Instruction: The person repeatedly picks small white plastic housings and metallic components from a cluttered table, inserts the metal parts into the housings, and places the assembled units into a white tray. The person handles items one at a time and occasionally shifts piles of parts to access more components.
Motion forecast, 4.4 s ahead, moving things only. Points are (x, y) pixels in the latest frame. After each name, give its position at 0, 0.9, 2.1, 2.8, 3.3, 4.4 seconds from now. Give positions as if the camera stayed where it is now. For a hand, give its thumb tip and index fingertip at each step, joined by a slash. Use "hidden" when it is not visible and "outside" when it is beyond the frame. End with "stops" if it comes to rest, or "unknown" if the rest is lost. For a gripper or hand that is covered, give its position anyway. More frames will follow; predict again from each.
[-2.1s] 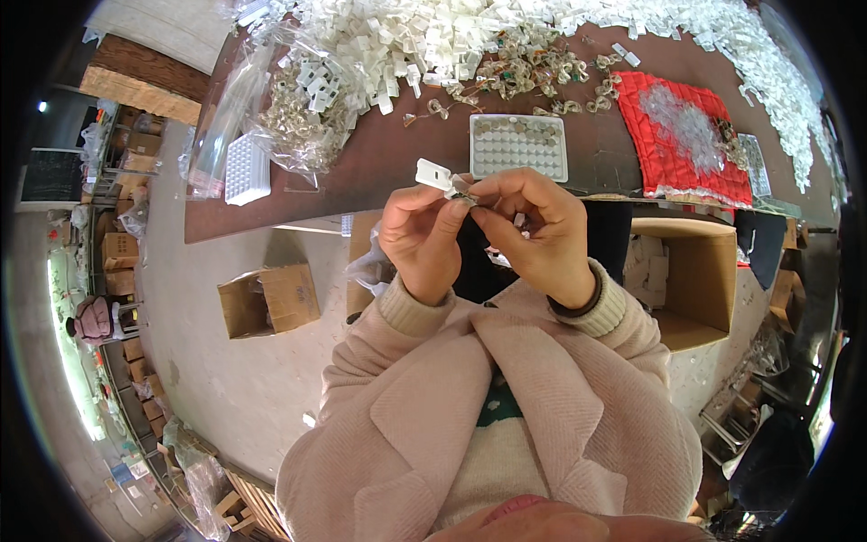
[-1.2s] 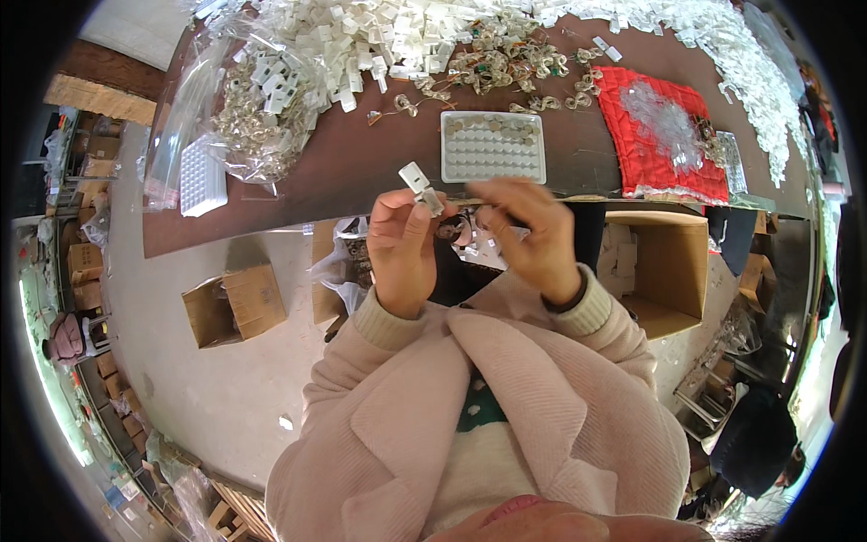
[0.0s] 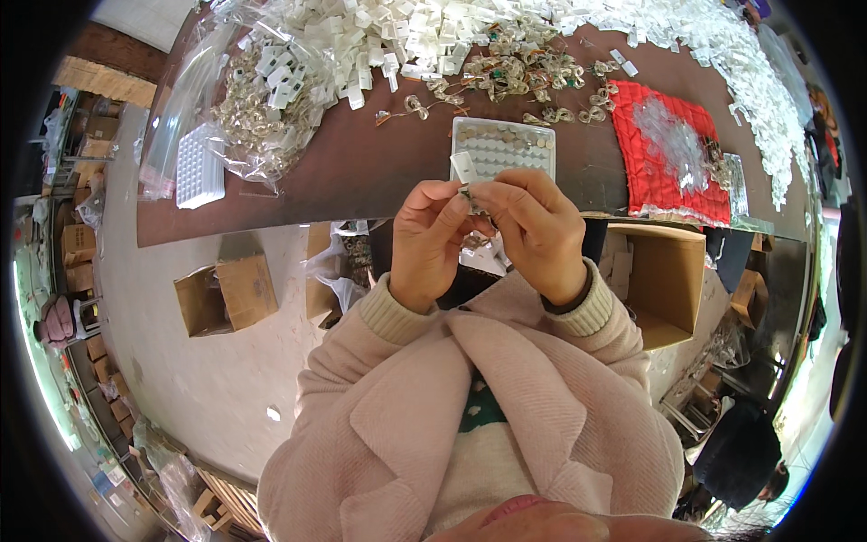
white plastic hinged housing: (465, 178) (465, 184) (456, 188) (456, 212) (437, 213) (469, 214)
coiled LED wire with circuit board: (473, 240) (472, 241) (457, 253) (456, 261) (446, 270) (465, 265)
left hand: (451, 200)/(455, 186) (451, 198)/(458, 190) (441, 206)/(443, 194) (425, 209)/(456, 188) (421, 211)/(442, 194) (452, 205)/(457, 216)
right hand: (493, 203)/(482, 186) (520, 180)/(511, 158) (473, 231)/(467, 207) (470, 230)/(463, 215) (462, 234)/(454, 213) (655, 164)/(653, 155)

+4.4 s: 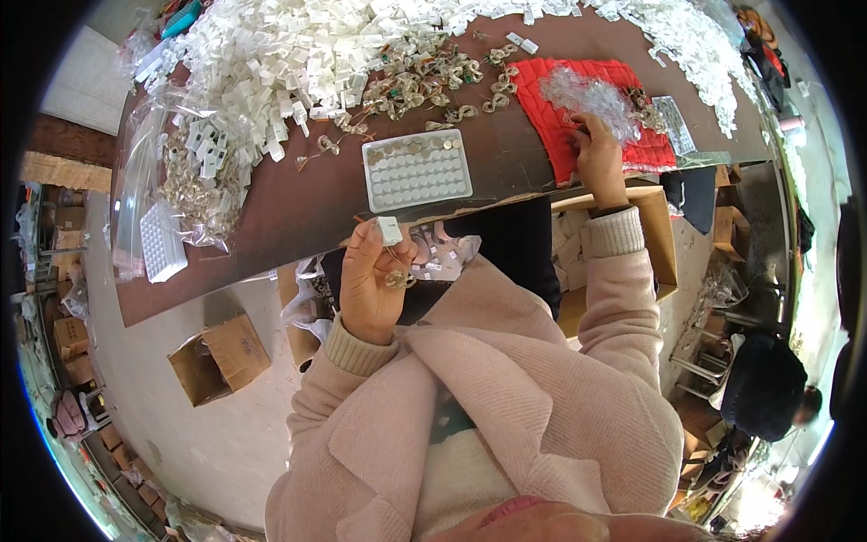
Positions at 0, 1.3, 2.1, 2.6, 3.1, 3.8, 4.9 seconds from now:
white plastic hinged housing: (389, 230) (402, 242) hidden hidden hidden hidden hidden
coiled LED wire with circuit board: (397, 278) (416, 276) hidden hidden hidden hidden hidden
coiled LED wire with circuit board: (327, 145) (327, 145) (327, 145) (329, 143) (327, 157) (355, 204) (375, 233)
left hand: (371, 226)/(379, 235) (381, 248)/(388, 229) (190, 169)/(174, 162) (322, 159)/(320, 138) (325, 167)/(317, 155) (347, 221)/(345, 211) (363, 245)/(360, 241)
right hand: (579, 131)/(574, 122) (418, 233)/(410, 223) (433, 213)/(424, 192) (439, 206)/(430, 191) (434, 193)/(426, 172) (399, 247)/(384, 239) (396, 255)/(392, 248)

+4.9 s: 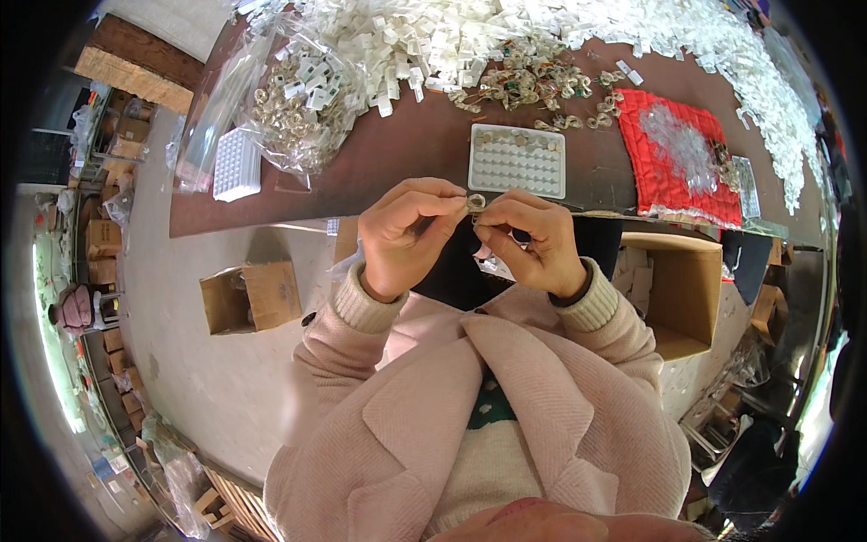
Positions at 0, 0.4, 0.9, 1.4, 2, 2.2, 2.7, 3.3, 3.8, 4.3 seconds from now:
coiled LED wire with circuit board: (475, 205) (481, 221) (485, 212) (473, 220) (505, 182) (521, 181) (525, 179) (480, 212) (476, 216) (477, 226)
white plastic hinged housing: hidden hidden hidden hidden hidden hidden (465, 146) (449, 197) (453, 198) (457, 210)
left hand: (458, 213)/(460, 208) (469, 229)/(472, 220) (455, 223)/(446, 200) (457, 219)/(451, 184) (454, 160)/(451, 146) (427, 104)/(410, 105) (443, 166)/(443, 154) (468, 221)/(446, 181) (464, 228)/(453, 196) (467, 236)/(453, 208)
right hand: (487, 231)/(487, 224) (488, 219)/(491, 201) (510, 208)/(512, 183) (489, 229)/(480, 209) (518, 198)/(514, 180) (534, 190)/(530, 176) (532, 191)/(530, 176) (492, 210)/(493, 197) (493, 219)/(490, 205) (492, 229)/(487, 214)

